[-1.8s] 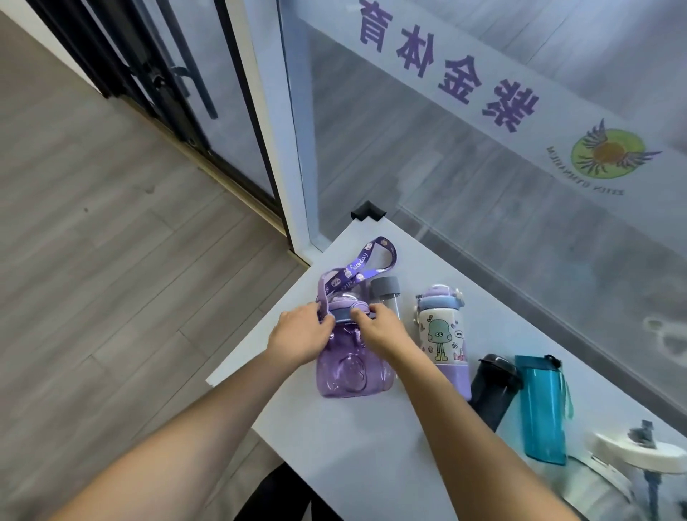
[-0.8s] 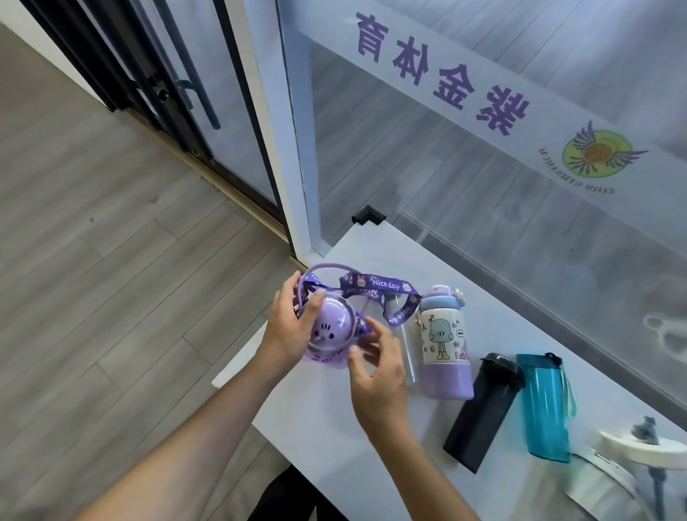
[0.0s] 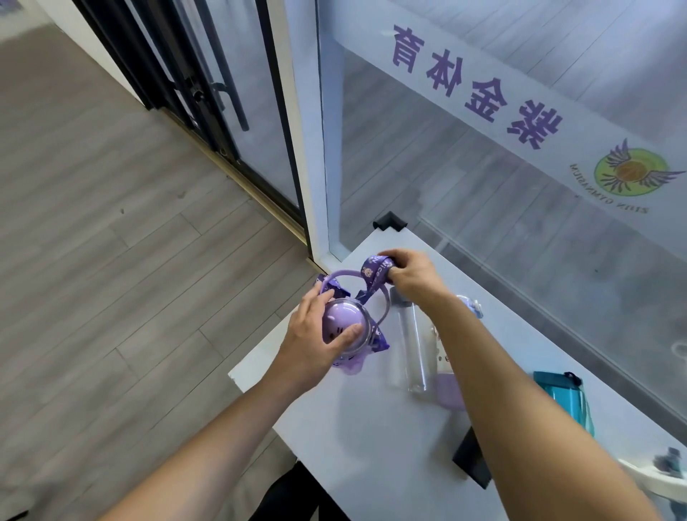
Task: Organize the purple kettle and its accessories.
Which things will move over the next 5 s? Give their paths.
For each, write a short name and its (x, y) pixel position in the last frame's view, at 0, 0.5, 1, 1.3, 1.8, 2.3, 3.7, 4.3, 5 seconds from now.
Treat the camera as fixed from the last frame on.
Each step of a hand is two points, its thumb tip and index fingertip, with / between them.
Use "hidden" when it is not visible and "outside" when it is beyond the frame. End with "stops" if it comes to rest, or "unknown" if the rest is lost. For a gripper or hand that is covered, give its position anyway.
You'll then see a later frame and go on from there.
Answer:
purple translucent bottle with strap: (347, 331) (345, 327) (365, 281) (387, 262) (413, 247) (410, 251) (423, 244) stops
clear bottle with gray cap: (409, 344) (409, 344) (409, 344) (409, 344) (409, 344) (409, 344) (395, 329) (496, 271) (496, 287)
purple and white cartoon thermos: (447, 367) (447, 367) (447, 367) (447, 367) (458, 345) (455, 368) (443, 399) stops
left hand: (359, 327)/(335, 292) (363, 346)/(333, 295) (383, 295)/(357, 251) (403, 274)/(382, 231) (429, 257)/(408, 216) (397, 330)/(371, 290) (433, 258)/(443, 212) stops
right hand: (388, 273)/(375, 263) (396, 298)/(393, 299) (399, 292)/(407, 272) (420, 281)/(431, 262) (448, 315)/(466, 296) (445, 328)/(477, 312) (416, 299)/(432, 310) (493, 272)/(524, 257) (491, 286)/(529, 268)

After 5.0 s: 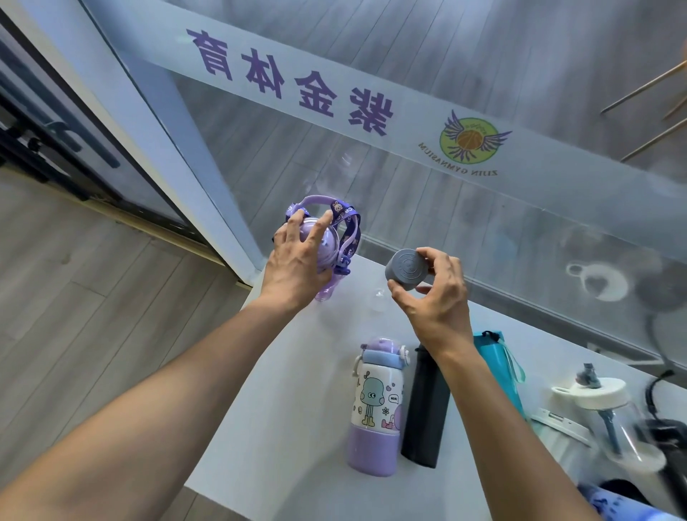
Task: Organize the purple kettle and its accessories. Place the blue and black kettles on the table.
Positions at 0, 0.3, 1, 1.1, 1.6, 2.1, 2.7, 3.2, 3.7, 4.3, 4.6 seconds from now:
purple translucent bottle with strap: (325, 249) (321, 248) (311, 254) stops
black plastic bottle: (426, 408) (426, 408) (426, 408) (426, 408) (426, 408) (426, 408) (426, 408) (426, 408) (444, 448) (559, 383) (544, 357)
teal bottle: (499, 367) (499, 367) (499, 367) (499, 367) (506, 394) (501, 373) (465, 311) (461, 311) stops
left hand: (334, 271)/(327, 214) (329, 288)/(320, 230) (354, 387)/(357, 342) (368, 399)/(373, 355) (438, 391)/(440, 343) (452, 409)/(449, 354) (448, 419)/(441, 363) (447, 419)/(442, 362) (393, 432)/(406, 381) (429, 398)/(435, 352) (448, 355)/(482, 310)
right hand: (390, 283)/(419, 252) (388, 287)/(417, 260) (427, 327)/(459, 301) (451, 352)/(475, 332) (483, 353)/(516, 330) (472, 337)/(500, 306) (456, 328)/(480, 285) (447, 330)/(480, 282) (417, 390)/(453, 369) (530, 377)/(570, 344) (518, 364)/(554, 324)

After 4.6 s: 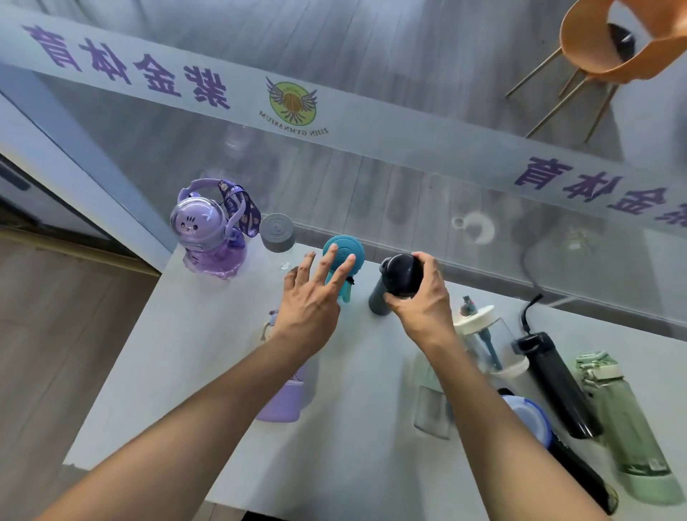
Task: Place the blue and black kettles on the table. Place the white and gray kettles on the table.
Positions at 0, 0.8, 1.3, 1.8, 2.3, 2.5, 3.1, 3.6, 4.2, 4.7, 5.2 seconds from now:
clear straw cup with white lid: (489, 341) (489, 341) (475, 332) (468, 328) (449, 288) (445, 294) (449, 296) stops
clear cup with gray sleeve and lid: (434, 397) (434, 397) (434, 397) (459, 390) (446, 396) (445, 398) (441, 399) (437, 395) (515, 342) (633, 317) (626, 310)
dark gray bottle with loop strap: (560, 385) (560, 385) (560, 385) (560, 385) (560, 385) (560, 385) (560, 385) (560, 385) (560, 385) (560, 385) (577, 405)
left hand: (327, 299)/(348, 254) (348, 315)/(364, 275) (435, 378)/(441, 343) (457, 419)/(465, 362) (442, 432)/(449, 368) (442, 433)/(448, 369) (440, 432)/(447, 369) (440, 428)/(415, 356) (500, 381)/(496, 303) (550, 341)/(538, 304) (537, 368)/(546, 361)
right hand: (385, 297)/(410, 258) (420, 302)/(458, 256) (489, 328)/(506, 296) (467, 332)/(485, 303) (456, 307)/(472, 272) (451, 317)/(466, 279) (450, 319)/(473, 274) (515, 341)/(546, 307) (540, 337)/(533, 304) (637, 314)/(653, 284) (613, 317)/(645, 285)

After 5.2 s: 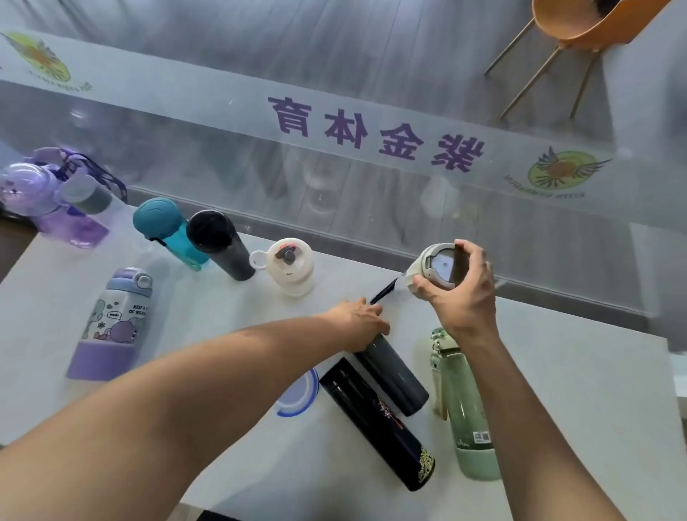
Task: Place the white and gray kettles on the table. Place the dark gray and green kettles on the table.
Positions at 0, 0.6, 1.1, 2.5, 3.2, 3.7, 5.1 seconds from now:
clear cup with gray sleeve and lid: (435, 270) (369, 265) (355, 271) (362, 280) stops
dark gray bottle with loop strap: (391, 372) (370, 395) (364, 404) (339, 378) (404, 342) (427, 303) (431, 300)
blue bottle with white lid: (297, 395) (297, 395) (297, 395) (295, 387) (313, 380) (336, 370) (348, 369)
left hand: (367, 335)/(386, 330) (341, 371)/(360, 356) (342, 374)/(360, 354) (311, 395)/(311, 361) (324, 409)/(332, 365) (353, 396)/(355, 355) (367, 388)/(366, 349)
right hand: (415, 277)/(456, 243) (350, 281)/(381, 239) (337, 290)/(361, 245) (325, 372)/(350, 333) (392, 343)/(425, 304) (415, 308)/(443, 272) (435, 365)/(460, 355)

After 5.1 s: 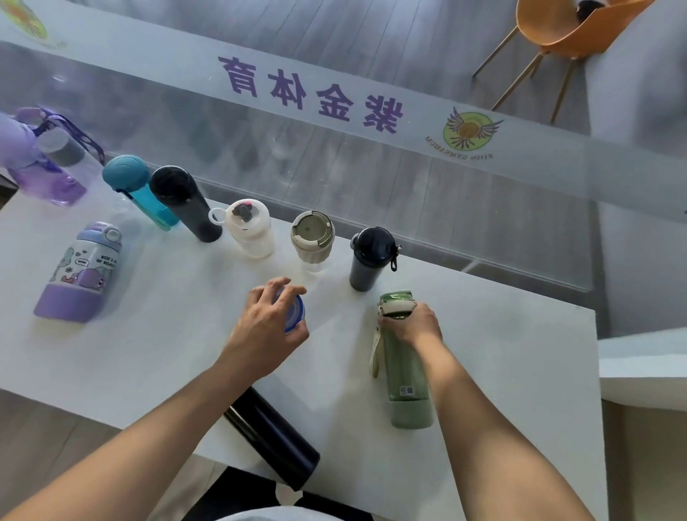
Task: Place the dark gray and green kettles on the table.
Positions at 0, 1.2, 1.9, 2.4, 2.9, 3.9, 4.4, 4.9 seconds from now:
green bottle: (405, 360) (443, 274) (450, 272) (443, 275) stops
blue bottle with white lid: (289, 312) (290, 311) (290, 312) (333, 325) (425, 362) (507, 297) (494, 304) (494, 304)
left hand: (302, 324)/(304, 291) (304, 324)/(303, 292) (305, 326)/(303, 292) (342, 350)/(345, 296) (443, 399)/(449, 333) (364, 370)/(365, 343) (345, 373)/(346, 346) (252, 388)/(252, 363)
right hand: (374, 318)/(402, 314) (424, 278)/(471, 258) (430, 272)/(478, 256) (411, 345)/(440, 317) (396, 378)/(431, 345) (485, 309)/(517, 295) (478, 342)/(503, 336) (278, 395)/(288, 360)

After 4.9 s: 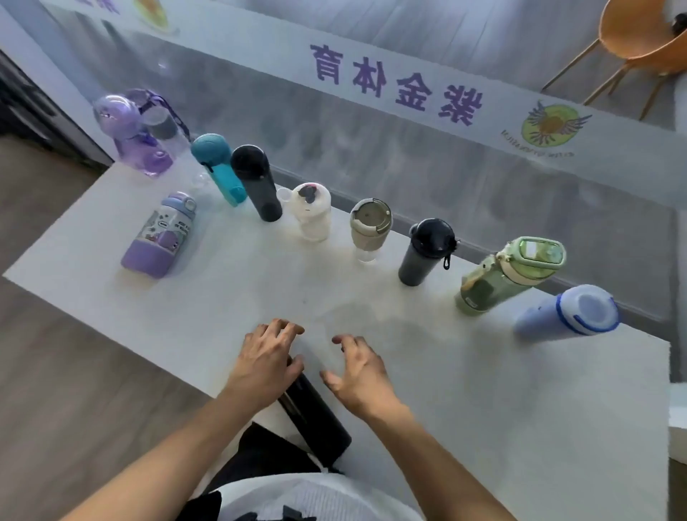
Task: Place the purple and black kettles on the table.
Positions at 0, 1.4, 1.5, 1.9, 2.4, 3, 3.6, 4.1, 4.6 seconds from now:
purple and white cartoon thermos: (161, 235) (172, 238) (173, 240) (178, 256) (300, 339) (512, 447) (668, 394) (676, 355) (667, 353)
glossy black thermos: (311, 414) (198, 239) (202, 241) (230, 264) (409, 425) outside outside outside outside
left hand: (299, 356)/(300, 334) (185, 220)/(166, 201) (185, 224)/(170, 204) (192, 248)/(177, 201) (314, 365)/(305, 299) (536, 493)/(549, 409) (686, 423)/outside outside (676, 374)/outside
right hand: (322, 367)/(334, 337) (213, 258)/(239, 227) (216, 263)/(241, 231) (242, 281)/(272, 251) (398, 410)/(446, 394) outside outside outside outside

